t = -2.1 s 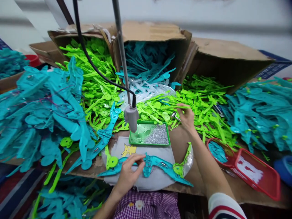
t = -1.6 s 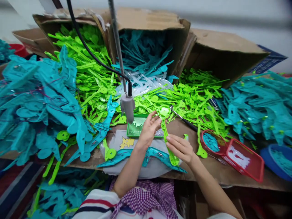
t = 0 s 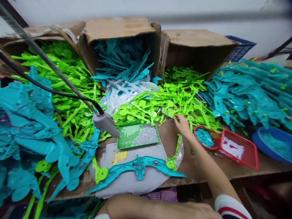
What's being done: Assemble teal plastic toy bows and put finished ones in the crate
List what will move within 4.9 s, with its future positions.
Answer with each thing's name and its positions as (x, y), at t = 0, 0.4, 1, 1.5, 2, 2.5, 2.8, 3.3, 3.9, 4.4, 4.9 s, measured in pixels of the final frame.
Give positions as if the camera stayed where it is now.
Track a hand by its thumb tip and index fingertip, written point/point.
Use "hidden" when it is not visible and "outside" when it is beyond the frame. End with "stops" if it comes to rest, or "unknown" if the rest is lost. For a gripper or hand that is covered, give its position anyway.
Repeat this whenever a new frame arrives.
green plastic bow limb piece: hidden hidden hidden hidden hidden hidden (187, 88) (172, 134) (167, 137) (181, 148) (179, 147)
teal plastic toy bow: (139, 166) (139, 166) (139, 166) (140, 163) (140, 162) (141, 160) (140, 162) (140, 165) (140, 169) (140, 165) (140, 164)
right hand: (174, 118)/(173, 115) (169, 110)/(167, 109) (160, 98)/(159, 94) (151, 106)/(150, 99) (164, 99)/(162, 97) (164, 98)/(162, 100) (188, 89)/(183, 87) (193, 129)/(181, 137) (167, 142)/(161, 137) (184, 142)/(183, 136) (182, 141)/(179, 136)

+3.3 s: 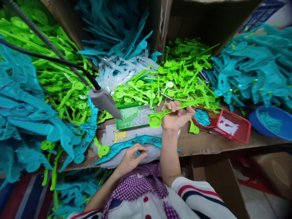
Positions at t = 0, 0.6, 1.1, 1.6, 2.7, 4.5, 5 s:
grey electric screwdriver: (105, 102) (105, 102) (105, 102) (105, 102) (105, 102) (105, 102) (121, 91)
green plastic bow limb piece: (170, 112) (164, 116) (177, 127) (175, 127) (175, 129) hidden (174, 123)
left hand: (146, 152)/(147, 151) (160, 132)/(160, 122) (177, 136)/(177, 132) (175, 135)/(175, 132) (174, 142)/(172, 133) unknown
right hand: (192, 105)/(179, 114) (164, 121)/(158, 116) (181, 121)/(180, 116) (179, 121)/(177, 117) (178, 122)/(177, 116) (157, 116)/(157, 114) (115, 99)/(117, 96)

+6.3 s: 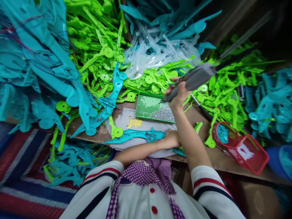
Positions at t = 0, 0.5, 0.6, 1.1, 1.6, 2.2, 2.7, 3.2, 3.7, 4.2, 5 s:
grey electric screwdriver: (192, 81) (256, 116) (253, 118) (240, 113) (275, 118) (185, 83) (186, 85) (185, 84) (186, 85) (264, 142) (247, 141)
green plastic bow limb piece: (198, 128) (194, 135) (193, 135) (193, 135) (193, 136) (197, 128) (197, 128) (198, 128) (197, 129) (193, 135) (193, 135)
right hand: (186, 83)/(173, 82) (249, 113)/(235, 112) (248, 114)/(235, 112) (234, 111)/(224, 112) (260, 113)/(240, 110) (176, 84)/(170, 85) (178, 85)/(171, 88) (177, 84)/(170, 87) (177, 84)/(171, 85) (261, 145)/(233, 131) (240, 141)/(221, 133)

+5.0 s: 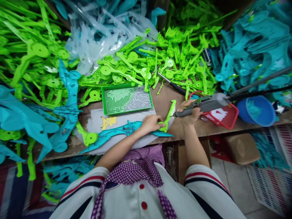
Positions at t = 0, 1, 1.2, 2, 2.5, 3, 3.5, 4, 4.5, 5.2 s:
grey electric screwdriver: (204, 106) (140, 64) (139, 64) (210, 110) (203, 127) (199, 132) (206, 115) (168, 90) (147, 73) (147, 73)
green plastic bow limb piece: (169, 115) (165, 108) (163, 107) (163, 116) (165, 118) (165, 116) (165, 118) (159, 125) stops
left hand: (164, 124)/(162, 122) (162, 126)/(160, 125) (163, 126)/(161, 125) (164, 125)/(163, 123) (165, 124)/(163, 123) (165, 125)/(163, 124) (165, 125)/(164, 123) (124, 130)/(126, 127) (124, 139)/(126, 139) (125, 131)/(121, 130)
right hand: (199, 108)/(187, 106) (127, 67)/(126, 71) (128, 68)/(127, 72) (203, 111)/(179, 104) (193, 136)/(180, 124) (189, 137)/(179, 128) (193, 118)/(187, 109) (152, 105)/(153, 102) (147, 123)/(149, 114) (138, 124)/(135, 117)

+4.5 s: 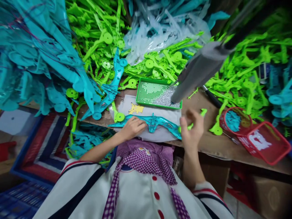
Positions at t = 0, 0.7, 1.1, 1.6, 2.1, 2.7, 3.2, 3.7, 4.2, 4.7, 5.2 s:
left hand: (146, 126)/(147, 127) (151, 120)/(147, 118) (150, 128)/(149, 127) (164, 122)/(167, 124) (150, 124)/(154, 124) (148, 124)/(149, 124) (150, 128)/(152, 127) (150, 121)/(150, 122) (152, 117)/(150, 116) (150, 121)/(150, 121) (153, 125)/(154, 128)
right hand: (178, 118)/(183, 110) (163, 118)/(163, 111) (152, 135)/(150, 129) (152, 138)/(149, 133) (155, 136)/(152, 131) (158, 120)/(155, 117) (146, 116)/(146, 118) (152, 122)/(151, 122) (149, 123)/(149, 121) (162, 121)/(159, 120) (155, 115)/(149, 115)

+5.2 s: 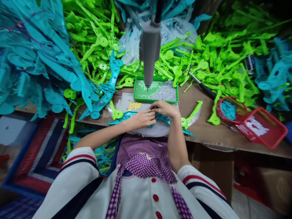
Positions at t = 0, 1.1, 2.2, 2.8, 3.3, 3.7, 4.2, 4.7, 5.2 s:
left hand: (152, 120)/(154, 123) (156, 118)/(155, 120) (157, 117)/(157, 116) stops
right hand: (153, 110)/(148, 111) (157, 111)/(158, 114) (159, 111)/(157, 114) (159, 114)/(158, 116) stops

